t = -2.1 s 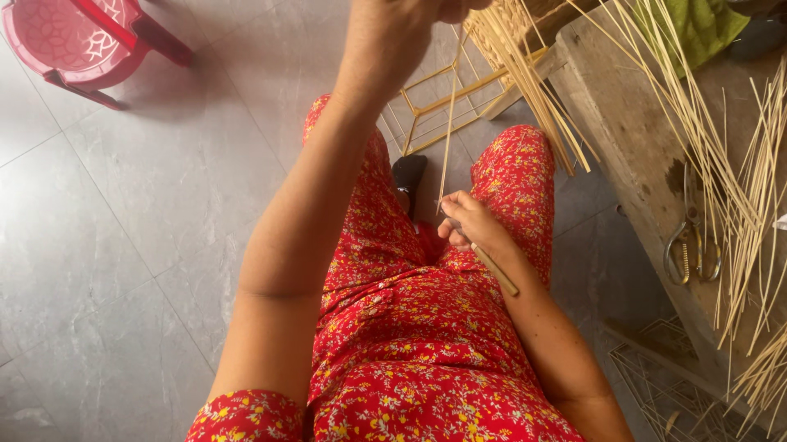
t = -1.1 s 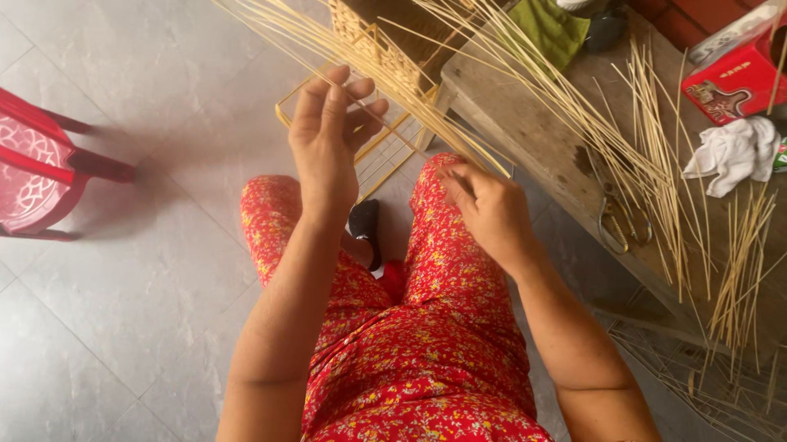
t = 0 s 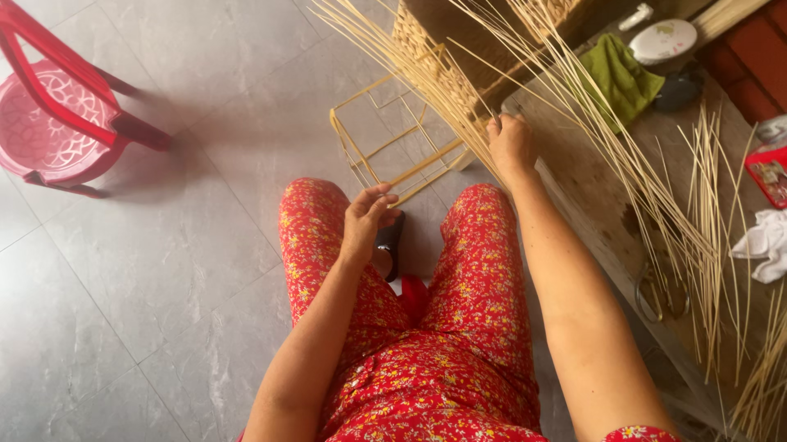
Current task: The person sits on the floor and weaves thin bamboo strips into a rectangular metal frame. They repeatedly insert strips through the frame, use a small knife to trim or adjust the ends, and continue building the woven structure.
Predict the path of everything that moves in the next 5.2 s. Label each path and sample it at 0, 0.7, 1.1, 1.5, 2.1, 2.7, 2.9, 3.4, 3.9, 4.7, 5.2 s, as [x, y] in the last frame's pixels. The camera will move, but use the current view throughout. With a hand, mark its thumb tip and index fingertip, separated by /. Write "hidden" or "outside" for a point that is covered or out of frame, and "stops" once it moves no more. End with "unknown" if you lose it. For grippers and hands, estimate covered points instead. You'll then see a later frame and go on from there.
small knife with wooden handle: [489, 114] [508, 102] [501, 154] [491, 230] [600, 231] [634, 166] [591, 159] [512, 148] [517, 143] [501, 155] [511, 167]
thin bamboo strip: hidden [480, 89] [493, 137] [427, 157] [324, 137] [605, 131] hidden hidden hidden hidden hidden
thin bamboo strip: hidden hidden hidden hidden hidden hidden hidden hidden hidden [476, 118] [489, 160]
left hand: [384, 198]/[386, 187] [384, 202]/[389, 193] [409, 190]/[416, 179] [439, 176]/[450, 168] [345, 146]/[351, 129] [435, 206]/[439, 194] [416, 214]/[420, 204] [407, 217]/[414, 210] [410, 218]/[417, 209] [446, 168]/[469, 127] [467, 183]/[497, 161]
right hand: [490, 122]/[495, 122] [502, 105]/[503, 112] [499, 153]/[496, 158] [455, 203]/[456, 206] [581, 224]/[575, 217] [618, 162]/[614, 167] [620, 145]/[625, 142] [511, 153]/[517, 156] [511, 149]/[519, 152] [499, 162]/[499, 165] [508, 185]/[506, 183]

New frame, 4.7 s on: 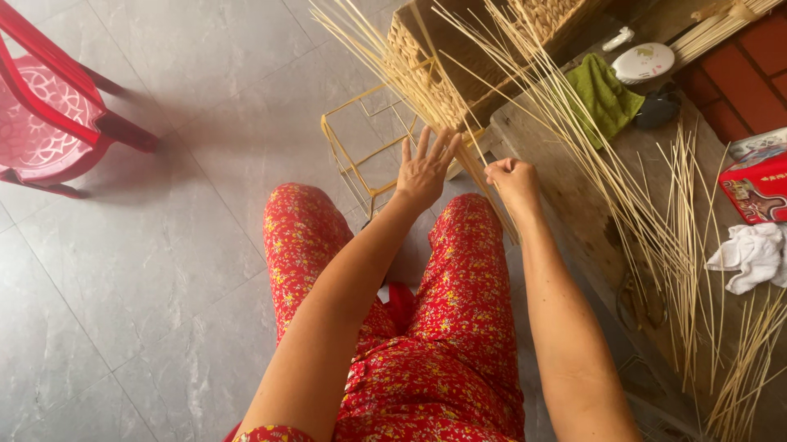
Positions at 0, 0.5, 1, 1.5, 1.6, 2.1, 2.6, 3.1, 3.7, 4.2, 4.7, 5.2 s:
small knife with wooden handle: [489, 160] [499, 172] [655, 304] [644, 392] [628, 376] [508, 325] [479, 354] [525, 367] [522, 367] [521, 369] [520, 363] [505, 338]
thin bamboo strip: [465, 123] [478, 166] [470, 193] [612, 340] [589, 323] [500, 266] [504, 269] [514, 278] [511, 279] [512, 279] [507, 273] [499, 259]
left hand: [436, 172]/[458, 132] [456, 188]/[485, 167] [430, 187]/[461, 170] [540, 315]/[583, 304] [536, 311]/[571, 293] [496, 283]/[501, 263] [496, 283]/[503, 258] [498, 292]/[509, 270] [498, 294]/[507, 273] [500, 293]/[507, 274] [493, 290]/[497, 265] [478, 279]/[488, 227]
right hand: [488, 167]/[488, 170] [496, 190]/[495, 189] [664, 249]/[659, 230] [651, 368]/[640, 348] [620, 345]/[614, 330] [485, 280]/[475, 283] [509, 311]/[472, 293] [550, 322]/[528, 271] [547, 322]/[527, 277] [547, 327]/[524, 277] [534, 306]/[519, 273] [507, 279]/[487, 262]

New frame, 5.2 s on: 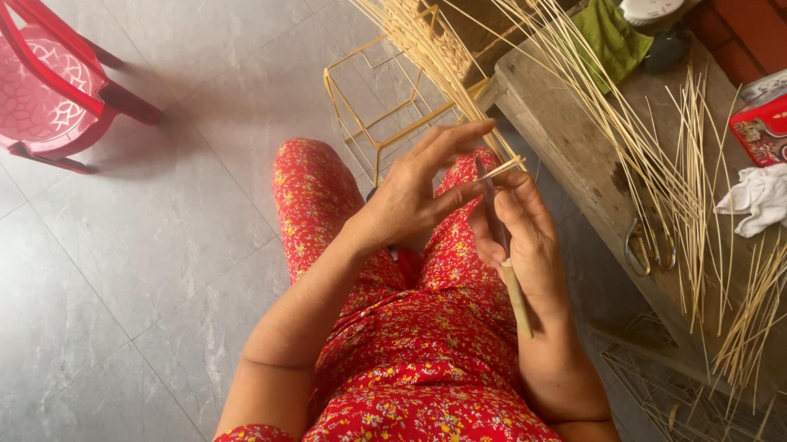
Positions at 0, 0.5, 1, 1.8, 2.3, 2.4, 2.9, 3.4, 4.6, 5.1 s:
small knife with wooden handle: [504, 252] [472, 272] [494, 235] [458, 260] [461, 249] [471, 221] [516, 217] hidden [449, 252] [528, 234]
thin bamboo strip: [497, 172] [450, 151] [485, 140] [420, 116] [357, 108] [364, 134] [452, 75] [427, 22] [425, 128] [508, 144]
left hand: [476, 191]/[485, 137] [492, 89]/[506, 78] [475, 158]/[483, 152] [419, 1]/[436, 9] outside [383, 7]/outside [477, 33]/[485, 7] [427, 49]/[428, 28] [446, 87]/[448, 32] [478, 181]/[499, 131]
right hand: [505, 191]/[485, 180] [437, 208]/[427, 203] [476, 173]/[459, 155] [425, 218]/[417, 216] [454, 192]/[441, 190] [465, 178]/[457, 168] [485, 114]/[485, 112] [619, 94]/[631, 95] [433, 187]/[423, 201] [558, 175]/[532, 124]

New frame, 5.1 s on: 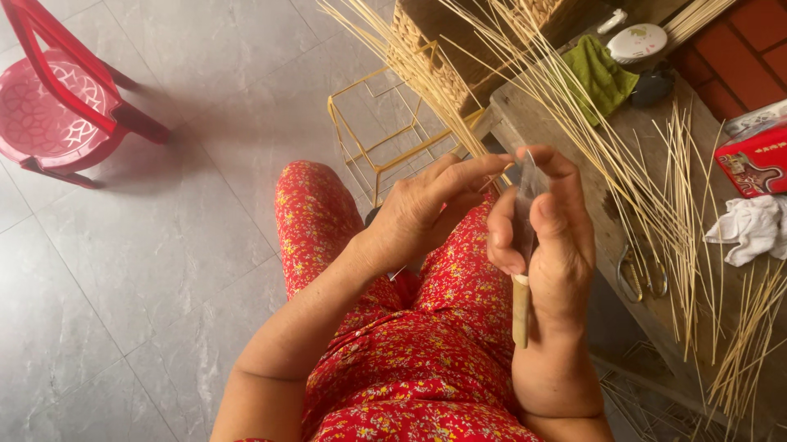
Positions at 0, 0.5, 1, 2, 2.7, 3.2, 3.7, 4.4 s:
small knife with wooden handle: [523, 252] [519, 261] [517, 261] [499, 269] [465, 279] [541, 209] [549, 199] [628, 76]
thin bamboo strip: [505, 168] [502, 177] [504, 178] [482, 175] [411, 123] [528, 147] [514, 167] [597, 159]
left hand: [477, 201]/[497, 156] [480, 208]/[501, 163] [467, 205]/[500, 166] [482, 191]/[481, 151] [395, 19]/[398, 16] [379, 127]/[379, 111] [466, 215]/[480, 216] [453, 196]/[457, 182]
right hand: [550, 197]/[527, 150] [542, 208]/[521, 166] [539, 207]/[520, 170] [501, 190]/[480, 173] [430, 219]/[417, 217] [546, 152]/[508, 155] [569, 135]/[528, 131] [608, 87]/[602, 90]

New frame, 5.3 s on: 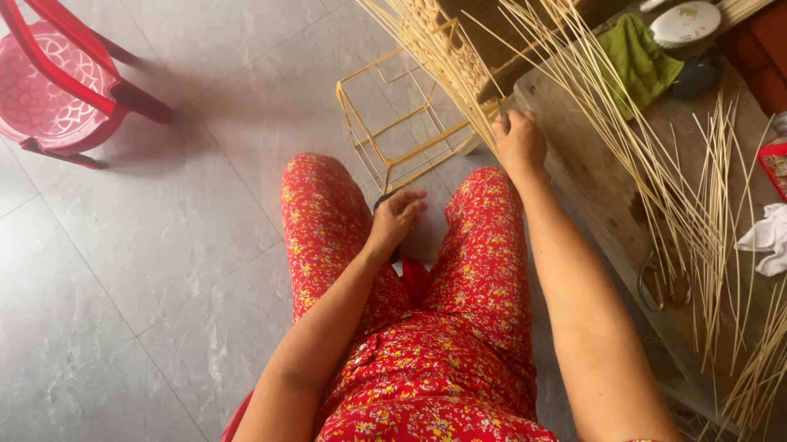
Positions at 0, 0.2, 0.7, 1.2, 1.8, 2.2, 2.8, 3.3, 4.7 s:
small knife with wooden handle: [503, 115] [495, 108] [503, 102] [535, 93] [447, 248] [442, 263] [527, 267] [526, 273] [508, 265]
thin bamboo strip: hidden hidden [486, 98] [510, 96] [420, 117] [422, 114] [504, 176] [511, 184] [505, 160]
left hand: [419, 203]/[424, 194] [420, 203]/[424, 196] [420, 205]/[423, 198] [418, 191]/[423, 183] [424, 68]/[432, 52] [429, 65]/[440, 44] [481, 218]/[505, 160] [481, 224]/[510, 172] [481, 201]/[490, 162]
right hand: [495, 121]/[504, 121] [487, 116]/[496, 114] [495, 107]/[501, 112] [512, 104]/[509, 108] [425, 193]/[424, 194] [426, 219]/[422, 218] [547, 233]/[531, 164] [543, 234]/[524, 180] [506, 215]/[500, 170]

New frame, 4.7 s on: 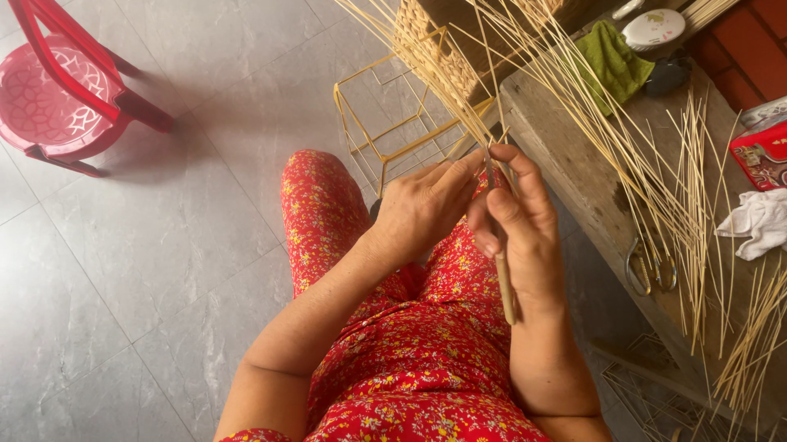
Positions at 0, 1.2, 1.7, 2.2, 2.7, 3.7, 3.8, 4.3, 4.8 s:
small knife with wooden handle: [499, 243] [516, 246] [511, 246] [508, 249] [509, 251] [506, 252] [507, 252] [498, 253] [505, 253]
thin bamboo strip: [494, 145] [473, 152] [471, 167] [471, 170] [475, 173] [480, 188] [477, 186] [475, 169] [479, 167]
left hand: [473, 187]/[481, 149] [485, 177]/[490, 158] [487, 184]/[497, 154] [488, 186]/[496, 157] [487, 189]/[494, 158] [480, 191]/[493, 159] [481, 190]/[493, 160] [481, 178]/[479, 158] [472, 173]/[478, 142]
right hand: [496, 194]/[490, 154] [529, 209]/[504, 154] [529, 208]/[516, 156] [528, 212]/[516, 160] [527, 214]/[516, 161] [524, 210]/[514, 160] [525, 210]/[513, 161] [509, 199]/[496, 161] [504, 189]/[489, 158]

